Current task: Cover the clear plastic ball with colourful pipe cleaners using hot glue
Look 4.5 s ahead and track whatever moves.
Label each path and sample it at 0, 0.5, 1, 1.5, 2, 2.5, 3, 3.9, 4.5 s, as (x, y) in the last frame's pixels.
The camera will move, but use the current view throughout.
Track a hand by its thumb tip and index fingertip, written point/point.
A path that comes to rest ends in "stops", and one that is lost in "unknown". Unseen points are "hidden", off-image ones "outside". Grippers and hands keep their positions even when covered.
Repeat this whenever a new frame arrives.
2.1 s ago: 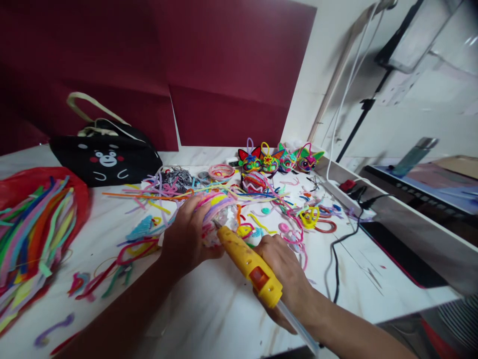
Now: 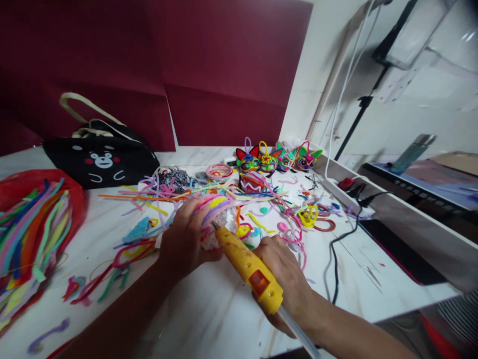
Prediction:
clear plastic ball with pipe cleaner stripes: (214, 219) (212, 221) (212, 221) (201, 209) (202, 209) (206, 213) (219, 224) (218, 228) (216, 228)
yellow hot glue gun: (252, 270) (255, 264) (257, 259) (244, 264) (224, 290) (227, 294) stops
hot pink pipe cleaner: (297, 226) (297, 226) (297, 226) (297, 226) (297, 226) (289, 227) (262, 229) (239, 228) (262, 262)
left hand: (223, 240)/(212, 206) (225, 241)/(207, 203) (225, 242)/(209, 204) (217, 225)/(188, 187) (218, 229)/(184, 187) (221, 232)/(191, 191) (224, 242)/(214, 206) (226, 244)/(221, 213) (225, 243)/(222, 216)
right hand: (253, 277)/(254, 277) (260, 269)/(256, 268) (260, 267)/(259, 268) (247, 282)/(249, 263) (242, 297)/(240, 271) (288, 231)/(286, 233) (261, 223)/(259, 228) (225, 225)/(234, 230) (230, 226)/(236, 234)

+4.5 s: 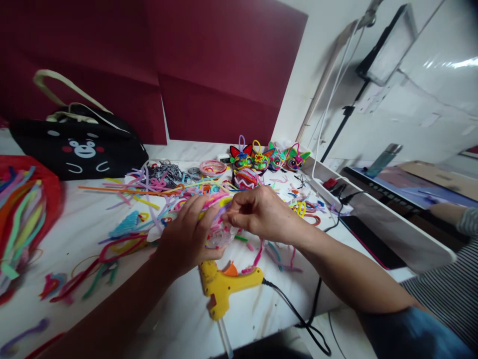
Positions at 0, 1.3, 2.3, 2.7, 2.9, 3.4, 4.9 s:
clear plastic ball with pipe cleaner stripes: (214, 220) (214, 221) (219, 226) (221, 228) (221, 229) stops
hot pink pipe cleaner: (258, 251) (237, 214) (238, 213) (240, 214) (240, 215) (239, 217) (238, 218)
left hand: (220, 236)/(220, 209) (221, 237)/(216, 225) (219, 246)/(211, 232) (222, 251)/(213, 227) (224, 253)/(214, 227) (223, 253)/(215, 227) (226, 253)/(218, 210)
right hand: (229, 218)/(234, 225) (231, 216)/(244, 214) (234, 218)/(248, 213) (238, 221)/(248, 213) (239, 221)/(250, 209) (241, 215)/(235, 203) (240, 216)/(230, 206)

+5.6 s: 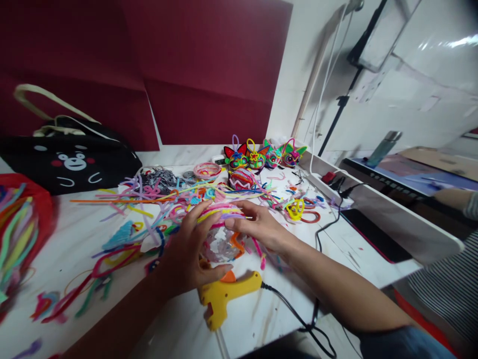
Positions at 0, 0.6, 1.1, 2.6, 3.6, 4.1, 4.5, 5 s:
clear plastic ball with pipe cleaner stripes: (221, 235) (221, 236) (221, 234) (218, 232) (217, 232) (206, 221) (202, 218) (188, 211)
yellow hot glue gun: (220, 294) (220, 294) (220, 294) (220, 294) (220, 294) (220, 294) (216, 292) (231, 289)
hot pink pipe cleaner: (232, 226) (251, 249) (245, 254) (231, 215) (228, 217) (212, 201) (209, 200) (193, 191)
left hand: (226, 258)/(219, 215) (226, 258)/(226, 224) (227, 258)/(223, 219) (224, 252)/(215, 210) (220, 250)/(219, 221) (213, 235)/(203, 207) (211, 232)/(196, 201) (200, 225)/(179, 196)
right hand: (221, 224)/(225, 209) (222, 232)/(224, 211) (234, 240)/(227, 205) (238, 218)/(241, 222) (237, 228)/(245, 221) (250, 230)/(254, 233) (242, 303)/(220, 278) (252, 295)/(233, 277)

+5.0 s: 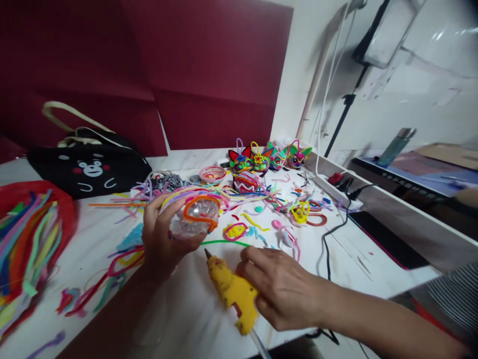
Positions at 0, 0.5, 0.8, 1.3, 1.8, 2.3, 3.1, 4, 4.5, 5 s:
clear plastic ball with pipe cleaner stripes: (193, 214) (200, 223) (202, 226) stops
yellow hot glue gun: (235, 291) (283, 250) (284, 250) (273, 258) (270, 261) (270, 261) (271, 257) (274, 250) stops
hot pink pipe cleaner: (198, 195) (206, 217) (211, 222) (214, 224) (213, 223) stops
left hand: (205, 228)/(184, 201) (213, 238)/(202, 221) (214, 246)/(206, 228) (217, 246)/(210, 229) (216, 245)/(210, 228) (217, 244)/(209, 227) (219, 246)/(204, 226) (221, 245)/(203, 223) (220, 244)/(205, 221) (218, 243)/(203, 221)
right hand: (256, 297)/(238, 279) (281, 271)/(267, 257) (283, 273)/(277, 267) (276, 280)/(270, 276) (275, 286)/(268, 272) (275, 283)/(265, 268) (277, 280)/(271, 270) (277, 271)/(276, 268) (275, 275)/(278, 271) (276, 270)/(280, 270)

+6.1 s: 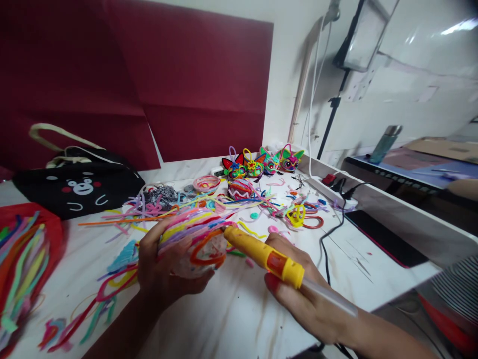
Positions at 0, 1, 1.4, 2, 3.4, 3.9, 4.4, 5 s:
clear plastic ball with pipe cleaner stripes: (194, 243) (187, 238) (193, 244) (203, 251) (205, 267) (211, 270) (210, 276) (213, 276)
yellow hot glue gun: (266, 256) (245, 294) (238, 316) stops
hot pink pipe cleaner: (202, 234) (191, 217) (200, 228) (212, 235) (213, 253) (218, 259) stops
left hand: (214, 259)/(191, 239) (200, 250)/(174, 221) (212, 261)/(187, 232) (218, 265)/(199, 243) (205, 292)/(197, 252) (196, 284)/(190, 257) (212, 311)/(194, 257) (219, 317)/(197, 264)
right hand: (270, 277)/(275, 279) (257, 310)/(247, 299) (244, 286)/(239, 260) (236, 229)/(238, 233) (240, 253)/(228, 229) (248, 264)/(223, 239) (247, 263)/(221, 240) (250, 263)/(225, 238)

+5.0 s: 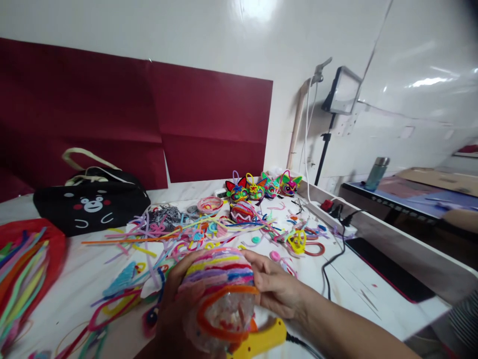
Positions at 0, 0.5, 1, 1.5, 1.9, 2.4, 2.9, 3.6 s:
clear plastic ball with pipe cleaner stripes: (220, 298) (221, 290) (222, 284) (224, 280) (224, 276) (224, 274) stops
hot pink pipe cleaner: (226, 283) (225, 277) (226, 270) (227, 263) (227, 259) stops
left hand: (225, 344)/(210, 282) (224, 338)/(210, 273) (224, 326)/(208, 269) (226, 312)/(209, 262) (223, 305)/(208, 256) (222, 302)/(209, 252) (222, 305)/(209, 251) (214, 291)/(203, 250)
right hand: (256, 285)/(231, 260) (255, 280)/(232, 255) (254, 274)/(238, 252) (250, 269)/(239, 251) (248, 264)/(240, 250) (246, 261)/(240, 250) stops

